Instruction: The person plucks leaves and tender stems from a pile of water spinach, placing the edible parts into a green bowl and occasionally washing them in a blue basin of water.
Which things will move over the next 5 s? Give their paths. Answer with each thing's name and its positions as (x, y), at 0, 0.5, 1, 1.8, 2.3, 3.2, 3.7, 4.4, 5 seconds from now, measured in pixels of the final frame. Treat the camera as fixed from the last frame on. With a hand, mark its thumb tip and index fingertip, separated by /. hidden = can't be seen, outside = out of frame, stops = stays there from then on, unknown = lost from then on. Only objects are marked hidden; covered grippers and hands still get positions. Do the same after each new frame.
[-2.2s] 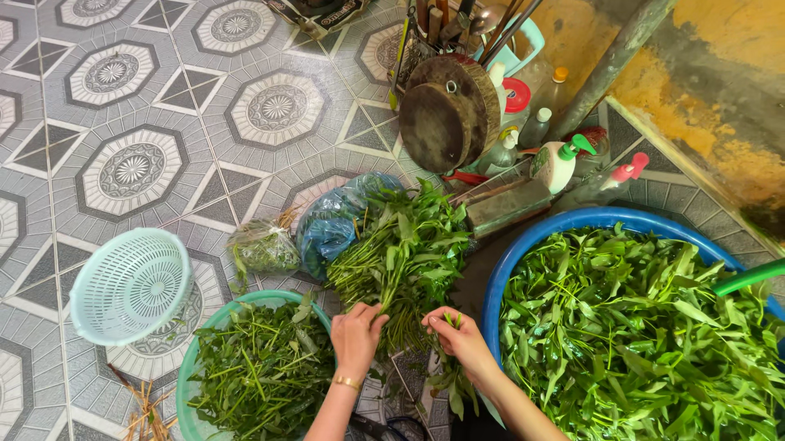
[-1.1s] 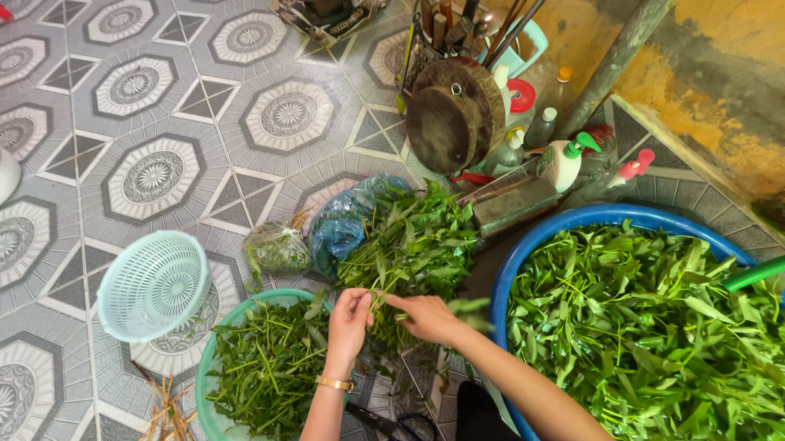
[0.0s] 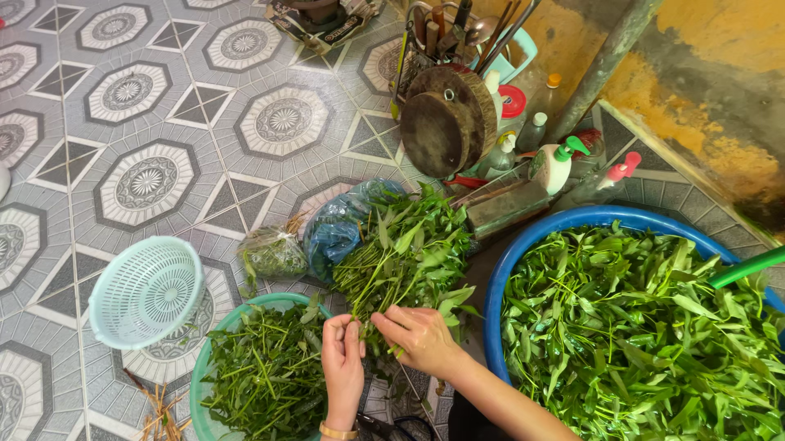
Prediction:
bunch of water spinach sprigs: (449, 312) (461, 344) (456, 321) (418, 320) (438, 336) (439, 357) (448, 331) (445, 352) (442, 347)
water spinach stalk: (385, 272) (392, 283) (385, 292) (361, 309) hidden hidden hidden hidden hidden
left hand: (354, 325)/(354, 319) (345, 334)/(345, 328) (353, 341)/(352, 337) (327, 338)/(330, 336) (290, 351)/(293, 345) (350, 323)/(342, 314) (366, 330)/(364, 329) (317, 356)/(305, 326) (351, 307)/(341, 297)
right hand: (390, 337)/(375, 317) (437, 291)/(434, 288) (388, 317)/(385, 305) (370, 329)/(346, 306) (425, 287)/(416, 290) (416, 301)/(411, 312) (394, 330)/(390, 320) (424, 310)/(420, 314) (436, 307)/(433, 316)

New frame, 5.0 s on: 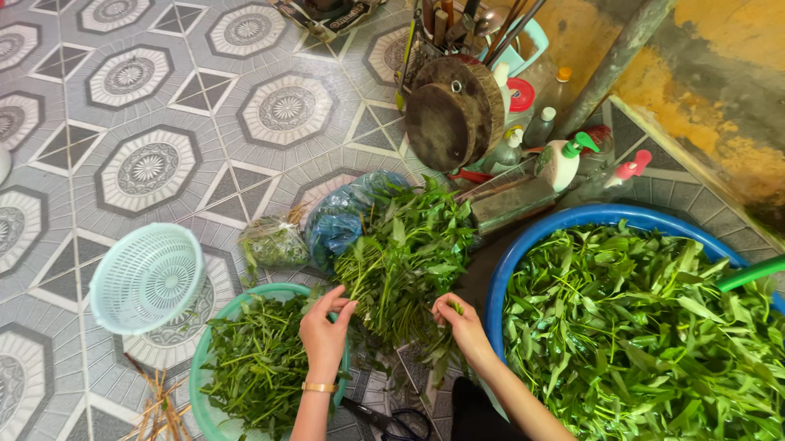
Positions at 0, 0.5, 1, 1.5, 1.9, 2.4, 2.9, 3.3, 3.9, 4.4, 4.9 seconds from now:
bunch of water spinach sprigs: (444, 343) (451, 312) (422, 334) (433, 320) (439, 334) (441, 322) (442, 324) (463, 321) (483, 309) (467, 308) (462, 318)
water spinach stalk: (365, 272) (381, 279) (382, 284) (391, 312) hidden hidden hidden hidden hidden hidden hidden
water spinach stalk: hidden hidden hidden hidden hidden hidden hidden hidden (425, 255) (429, 296) hidden
left hand: (354, 301)/(344, 291) (358, 329)/(355, 320) (360, 335)/(359, 326) (373, 351)/(371, 344) (318, 356)/(320, 352) (359, 333)/(358, 331) (371, 337)/(370, 334) (313, 320)/(306, 302) (392, 254)/(393, 253) (417, 297)/(414, 295) (349, 322)/(344, 306)
right hand: (439, 303)/(435, 312) (399, 310)/(384, 287) (385, 306)/(385, 299) (400, 350)/(379, 336) (422, 296)/(415, 296) (440, 283)/(431, 284) (389, 329)/(382, 320) (466, 272)/(458, 275) (477, 267)/(468, 269) (425, 298)/(426, 291) (459, 278)/(454, 278)

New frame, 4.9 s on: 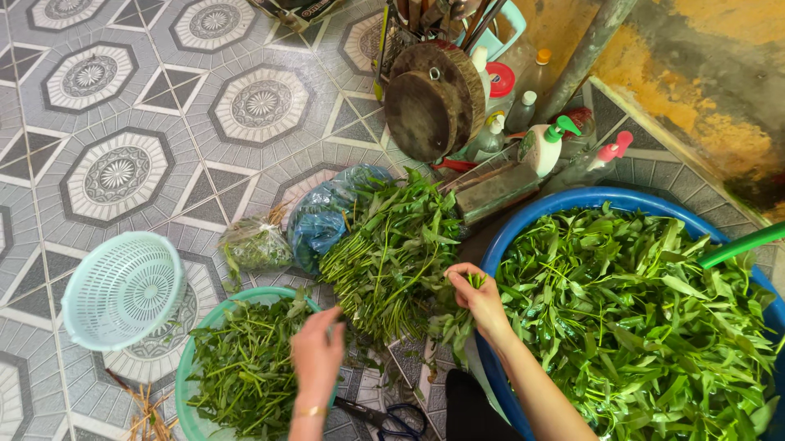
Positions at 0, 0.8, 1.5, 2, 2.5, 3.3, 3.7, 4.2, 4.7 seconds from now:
bunch of water spinach sprigs: (456, 316) (487, 298) (451, 338) (452, 323) hidden hidden hidden hidden hidden
handful of leafy water spinach tips: hidden (406, 255) (410, 253) (448, 272) (428, 253) (460, 285) (438, 317) (453, 321) (475, 311)
water spinach stalk: hidden hidden hidden hidden hidden hidden hidden (381, 269) (409, 277)
left hand: (342, 325)/(337, 309) (380, 278)/(378, 273) (380, 291)/(376, 290) (396, 304)/(393, 301) (388, 310)/(387, 309) (391, 327)/(394, 329) (350, 350)/(350, 345) (381, 293)/(374, 290) (374, 329)/(377, 322)
right hand: (452, 276)/(448, 277) (514, 253)/(507, 257) (415, 307)/(412, 303) (425, 298)/(421, 298) (537, 302)/(556, 265) (413, 332)/(398, 317) (434, 295)/(426, 299) (470, 276)/(459, 279) (420, 307)/(417, 299)

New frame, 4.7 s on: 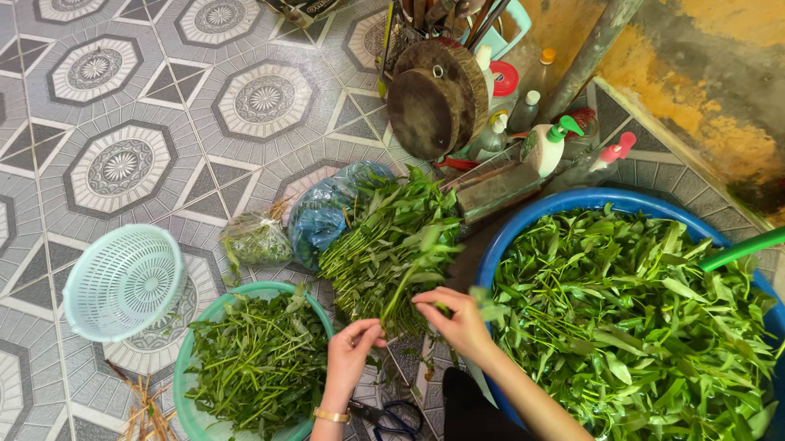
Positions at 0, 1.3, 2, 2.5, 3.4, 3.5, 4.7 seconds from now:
handful of leafy water spinach tips: (476, 310) (454, 347) (457, 324) (437, 349) (456, 310) (457, 308) (434, 348)
water spinach stalk: hidden (364, 253) (404, 279) (406, 288) (413, 277) (418, 281) hidden
left hand: (374, 326)/(377, 319) (336, 287)/(335, 283) (375, 340)/(375, 329) (371, 338)/(366, 324) (376, 341)/(372, 336) (379, 344)/(375, 339) (285, 368)/(260, 338)
right hand: (421, 305)/(417, 297) (442, 303)/(437, 310) (402, 316)/(401, 308) (404, 314)/(406, 318) (398, 332)/(388, 320) (401, 338)/(386, 324) (427, 300)/(421, 304)

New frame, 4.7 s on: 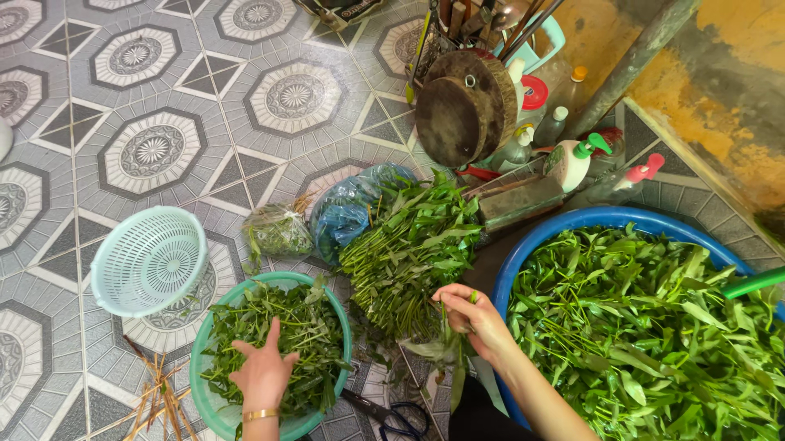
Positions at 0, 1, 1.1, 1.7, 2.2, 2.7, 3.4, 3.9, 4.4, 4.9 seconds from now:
handful of leafy water spinach tips: (449, 345) (484, 315) (482, 315) (432, 351) (446, 361) (456, 352) (470, 321) (448, 350) (465, 343) (475, 308)
water spinach stalk: hidden hidden hidden hidden hidden (395, 264) (421, 301) hidden hidden hidden
water spinach stalk: hidden hidden hidden hidden hidden hidden hidden hidden (387, 247) (426, 290)
left hand: (299, 355)/(276, 324) (370, 322)/(366, 318) (379, 332)/(375, 329) (357, 356)/(359, 349) (354, 262)/(354, 257) (362, 315)/(359, 306) (367, 342)/(368, 331) (314, 338)/(310, 308) (354, 270)/(357, 267) (370, 321)/(371, 315)
right hand: (445, 297)/(438, 301) (422, 315)/(424, 311) (409, 333)/(398, 313) (430, 303)/(425, 308) (439, 314)/(432, 322) (448, 299)/(441, 303) (397, 332)/(394, 322) (433, 290)/(424, 295) (458, 287)/(452, 302) (406, 316)/(396, 299)

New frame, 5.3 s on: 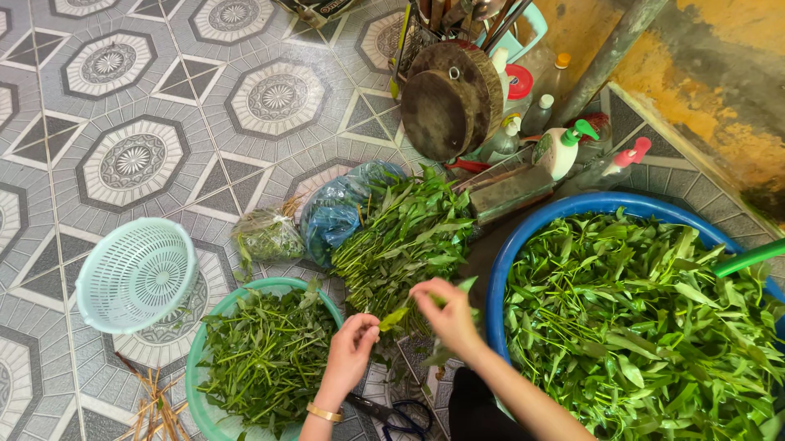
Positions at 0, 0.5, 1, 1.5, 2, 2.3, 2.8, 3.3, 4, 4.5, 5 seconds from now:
handful of leafy water spinach tips: (446, 333) (459, 339) (459, 337) (477, 309) (425, 375) (448, 350) (449, 351) (447, 355) (461, 350) (471, 312) (454, 340)
water spinach stalk: hidden hidden (388, 260) (429, 309) hidden hidden hidden hidden hidden hidden hidden
water spinach stalk: hidden hidden hidden hidden hidden hidden hidden hidden (406, 286) (437, 307) hidden
left hand: (376, 330)/(376, 326) (268, 337)/(261, 316) (360, 282)/(359, 277) (384, 332)/(382, 327) (389, 345)/(387, 341) (310, 348)/(319, 323) (363, 289)/(359, 287) (366, 324)/(358, 311) (369, 297)/(368, 294) (392, 333)/(390, 331) (311, 326)/(316, 306)
right hand: (412, 300)/(409, 294) (440, 290)/(435, 293) (452, 286)/(447, 298) (409, 330)/(397, 312) (401, 325)/(400, 329) (426, 302)/(422, 306) (438, 304)/(435, 313) (431, 307)/(428, 314) (438, 311)/(438, 312) (414, 345)/(402, 321) (436, 299)/(429, 304)

